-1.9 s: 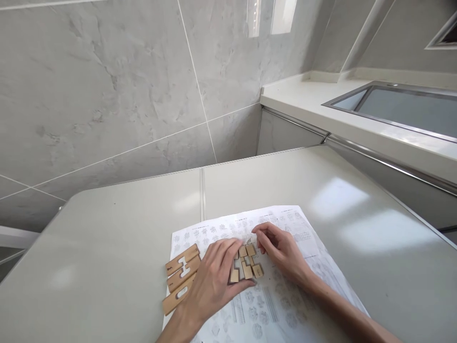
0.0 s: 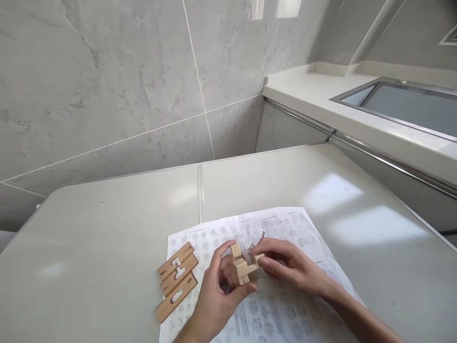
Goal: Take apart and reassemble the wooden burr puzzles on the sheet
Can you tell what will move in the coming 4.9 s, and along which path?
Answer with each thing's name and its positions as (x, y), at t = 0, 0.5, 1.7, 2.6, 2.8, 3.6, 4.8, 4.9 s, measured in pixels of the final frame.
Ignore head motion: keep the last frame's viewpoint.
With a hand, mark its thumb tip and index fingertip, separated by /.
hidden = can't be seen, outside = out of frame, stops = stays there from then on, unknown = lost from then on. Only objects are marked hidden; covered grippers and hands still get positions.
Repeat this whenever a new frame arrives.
chunky light wooden burr puzzle: (245, 264) (243, 268) (231, 260) (240, 264) (243, 265) (245, 271) (263, 224) (271, 219)
left hand: (257, 284)/(235, 243) (263, 296)/(242, 250) (236, 262)/(217, 238) (258, 282)/(239, 247) (260, 285)/(242, 249) (261, 297)/(245, 251) (247, 272)/(237, 241) (246, 271)/(240, 245)
right hand: (259, 258)/(248, 260) (253, 268)/(251, 266) (245, 291)/(241, 269) (257, 267)/(245, 260) (259, 267)/(244, 262) (253, 264)/(245, 262) (265, 231)/(262, 249) (269, 227)/(266, 239)

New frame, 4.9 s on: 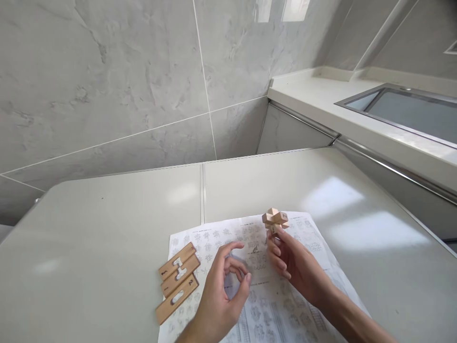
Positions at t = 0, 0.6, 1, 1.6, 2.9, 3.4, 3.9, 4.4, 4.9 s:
chunky light wooden burr puzzle: (275, 221) (302, 215) stops
flat notched wooden plank: (177, 259) (177, 259) (177, 259) (177, 259) (239, 245) (234, 243) (219, 235) (217, 237) (214, 242)
flat notched wooden plank: (181, 274) (181, 274) (181, 274) hidden (240, 260) stops
flat wooden plank with oval slot: (177, 298) (177, 298) (177, 298) hidden (239, 281) (240, 288) (239, 283) (241, 288) (252, 255)
left hand: (249, 273)/(243, 246) (248, 273)/(246, 253) (250, 275)/(252, 259) (210, 294)/(220, 271) (235, 254)/(233, 244) (231, 245)/(227, 258) (215, 238)/(213, 258) (215, 238)/(220, 248) (213, 241)/(219, 254)
right hand: (273, 228)/(270, 241) (298, 213)/(294, 224) (271, 230)/(275, 248) (257, 248)/(261, 264) (252, 271)/(255, 280) (245, 287)/(247, 286) (244, 286)/(240, 282) (246, 295)/(240, 284) (254, 256)/(255, 267)

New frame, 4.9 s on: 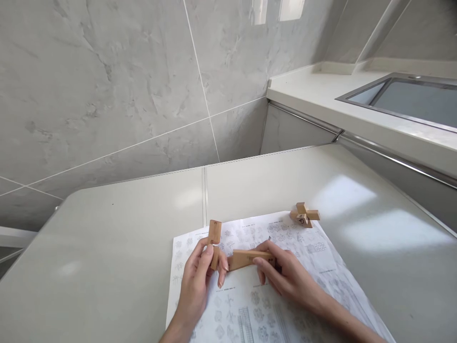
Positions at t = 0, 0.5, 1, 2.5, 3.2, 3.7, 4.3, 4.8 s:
flat notched wooden plank: (214, 244) (254, 274) (250, 266) (250, 269) (250, 270) stops
flat wooden plank with oval slot: (252, 256) (255, 237) (256, 241) (260, 246) (258, 250) (256, 253) (255, 254) (250, 265)
left hand: (212, 243)/(219, 256) (252, 273)/(265, 278) (249, 271)/(259, 266) (252, 273)/(262, 268) (251, 275)/(262, 271) stops
right hand: (254, 257)/(256, 268) (264, 238)/(251, 238) (262, 242)/(246, 234) (266, 254)/(250, 238) (267, 257)/(249, 241) (265, 262)/(248, 245) (264, 263)/(246, 244) (258, 273)/(239, 256)

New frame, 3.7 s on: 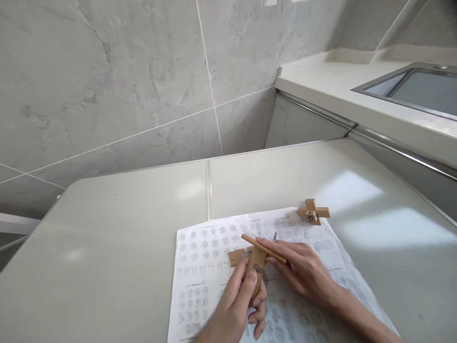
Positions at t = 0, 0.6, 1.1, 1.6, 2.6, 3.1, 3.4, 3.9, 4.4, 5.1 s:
flat notched wooden plank: (255, 266) (255, 266) (254, 267) (253, 268) (229, 252) (221, 239) (232, 246) (243, 253) (244, 261) (255, 275)
flat notched wooden plank: (241, 255) (241, 255) (241, 255) (241, 255) (255, 253) (260, 231) (266, 233) (263, 249) (265, 254) (253, 264)
flat wooden plank with oval slot: (264, 249) (263, 249) (256, 260) (256, 261) (231, 246) (220, 232) (232, 235) (239, 243) (240, 248) (259, 269)
left hand: (257, 270)/(267, 268) (257, 269)/(265, 271) (255, 267)/(266, 269) (257, 267)/(263, 278) (229, 253)/(241, 270) (221, 243)/(231, 239) (232, 249)/(243, 246) (241, 255)/(256, 263) (244, 262)/(261, 268) (255, 276)/(273, 281)
right hand: (271, 257)/(255, 240) (270, 258)/(253, 239) (264, 268)/(245, 251) (264, 270)/(244, 252) (264, 256)/(259, 250) (274, 236)/(271, 239) (278, 239)/(272, 247) (274, 251)/(266, 249) (271, 253)/(265, 249) (263, 259)/(259, 264)

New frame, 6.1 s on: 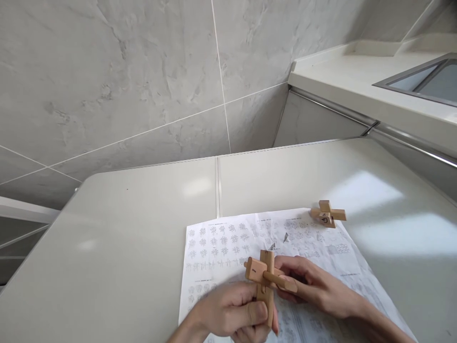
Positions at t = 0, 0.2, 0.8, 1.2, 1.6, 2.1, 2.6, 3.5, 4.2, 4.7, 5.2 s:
flat notched wooden plank: (266, 289) (266, 291) (267, 264) (284, 223) (289, 213) (300, 206) stops
flat notched wooden plank: (262, 272) (262, 275) (262, 255) (286, 219) (293, 213) (304, 205) stops
flat wooden plank with oval slot: (273, 280) (274, 283) (273, 258) (283, 218) (288, 210) (299, 209) stops
left hand: (271, 313)/(271, 336) (267, 314)/(270, 340) (252, 272)/(264, 303) (270, 292)/(259, 293) (270, 288)/(257, 290) (268, 283)/(257, 287) (264, 267)/(255, 279) (262, 269)/(254, 277) (262, 266)/(255, 275) stops
right hand: (274, 277)/(282, 296) (275, 283)/(286, 301) (279, 272)/(276, 286) (289, 229)/(293, 245) (295, 223)/(293, 233) (305, 216)/(302, 221) (295, 226)/(287, 225) (291, 227)/(287, 230) (291, 226)/(288, 229) (291, 226)/(287, 229) (291, 225)/(290, 231)

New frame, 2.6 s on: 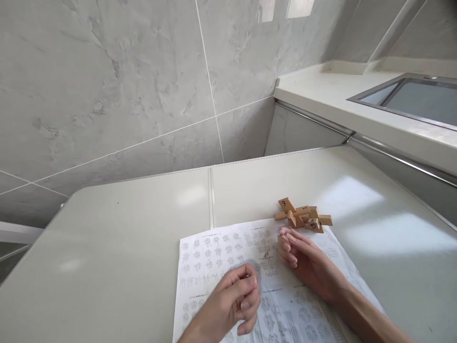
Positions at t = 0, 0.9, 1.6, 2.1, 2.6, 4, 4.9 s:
right hand: (287, 235)/(280, 234) (283, 236)/(279, 238) (283, 235)/(280, 238) (283, 235)/(280, 237) (283, 234)/(283, 240) (301, 227)/(315, 252) (317, 218)/(324, 238)

